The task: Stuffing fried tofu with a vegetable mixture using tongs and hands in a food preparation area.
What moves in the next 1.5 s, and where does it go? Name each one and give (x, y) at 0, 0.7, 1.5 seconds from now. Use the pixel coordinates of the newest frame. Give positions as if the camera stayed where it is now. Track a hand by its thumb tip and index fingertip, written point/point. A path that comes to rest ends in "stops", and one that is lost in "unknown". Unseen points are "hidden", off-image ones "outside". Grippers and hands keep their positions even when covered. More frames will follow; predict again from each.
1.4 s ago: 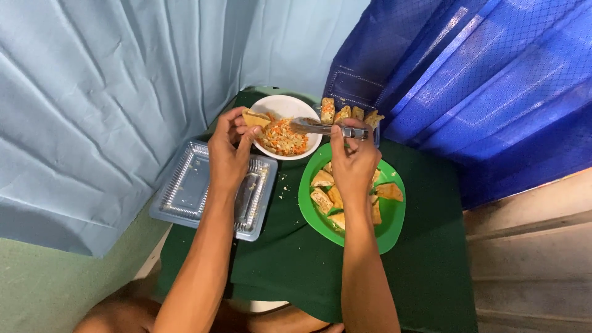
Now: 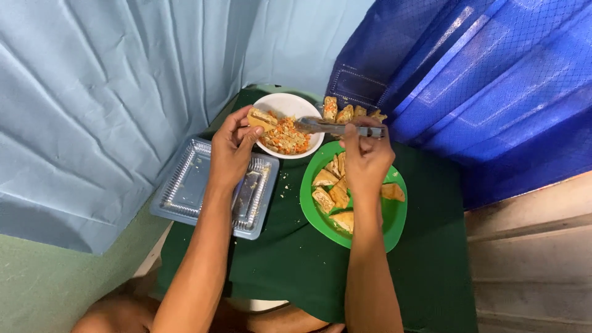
right hand: (353, 122)/(354, 121) (368, 123)/(373, 114) (343, 126)/(351, 121)

